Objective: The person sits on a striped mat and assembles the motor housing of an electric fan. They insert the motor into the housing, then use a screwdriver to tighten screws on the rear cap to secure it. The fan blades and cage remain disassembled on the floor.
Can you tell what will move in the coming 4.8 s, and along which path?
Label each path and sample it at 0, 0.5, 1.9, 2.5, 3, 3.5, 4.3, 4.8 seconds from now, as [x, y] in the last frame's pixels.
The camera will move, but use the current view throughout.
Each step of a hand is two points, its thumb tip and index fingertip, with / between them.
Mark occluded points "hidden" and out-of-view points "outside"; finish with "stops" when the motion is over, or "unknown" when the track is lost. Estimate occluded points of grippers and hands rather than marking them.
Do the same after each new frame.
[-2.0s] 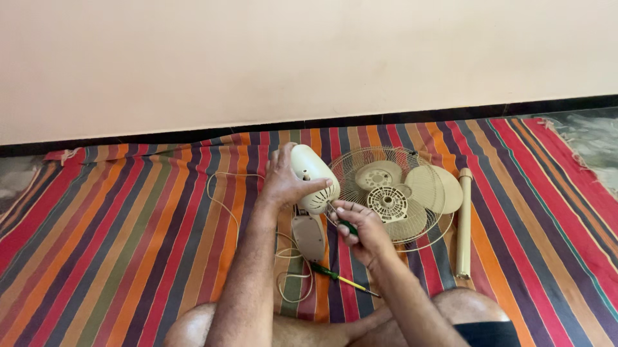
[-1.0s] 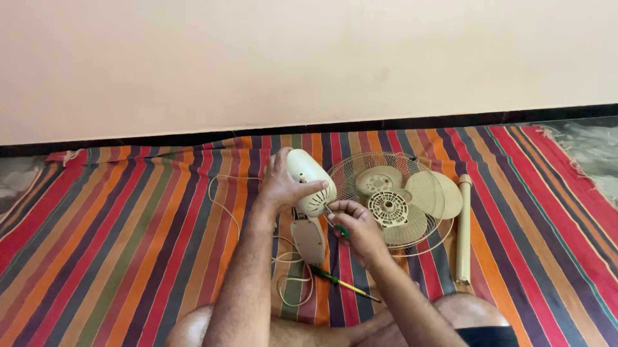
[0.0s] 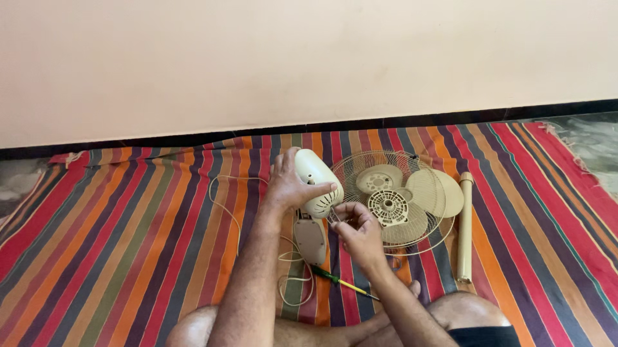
cream fan motor housing assembly: [317, 182] [317, 182] [314, 181] [316, 181] [312, 181] [317, 182] [312, 188] [316, 196]
green-handled screwdriver: [339, 221] [338, 217] [340, 218] [341, 219] [358, 212] [354, 208] [347, 201] [325, 236]
left hand: [334, 191]/[297, 148] [334, 190]/[296, 149] [331, 190]/[291, 148] [333, 191]/[295, 148] [330, 183]/[287, 148] [334, 182]/[297, 154] [296, 188]/[285, 170] [301, 214]/[283, 192]
right hand: [334, 224]/[337, 211] [343, 223]/[338, 210] [340, 217]/[341, 209] [340, 223]/[335, 212] [361, 204]/[358, 188] [315, 217]/[345, 172] [333, 209]/[343, 174] [306, 244]/[315, 215]

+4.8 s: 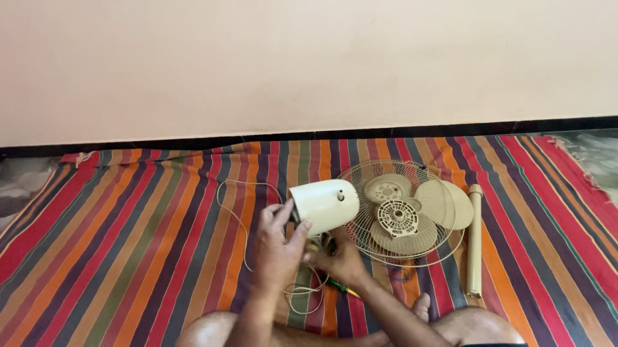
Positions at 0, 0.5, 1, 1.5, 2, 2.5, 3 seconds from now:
cream fan motor housing assembly: [323, 205] [314, 199] [321, 200] [320, 207] [312, 195] [344, 197] [329, 197]
green-handled screwdriver: [331, 246] hidden hidden hidden [352, 234] hidden hidden
left hand: [309, 223]/[291, 200] [320, 243]/[283, 207] [299, 234]/[297, 221] [329, 247]/[309, 203] [323, 227]/[292, 192] [356, 234]/[304, 192] [340, 230]/[298, 181]
right hand: [312, 252]/[321, 224] [311, 249]/[317, 222] [322, 246]/[323, 230] [332, 249]/[324, 224] [341, 222]/[336, 201] [353, 182]/[346, 165] [348, 187]/[346, 172]

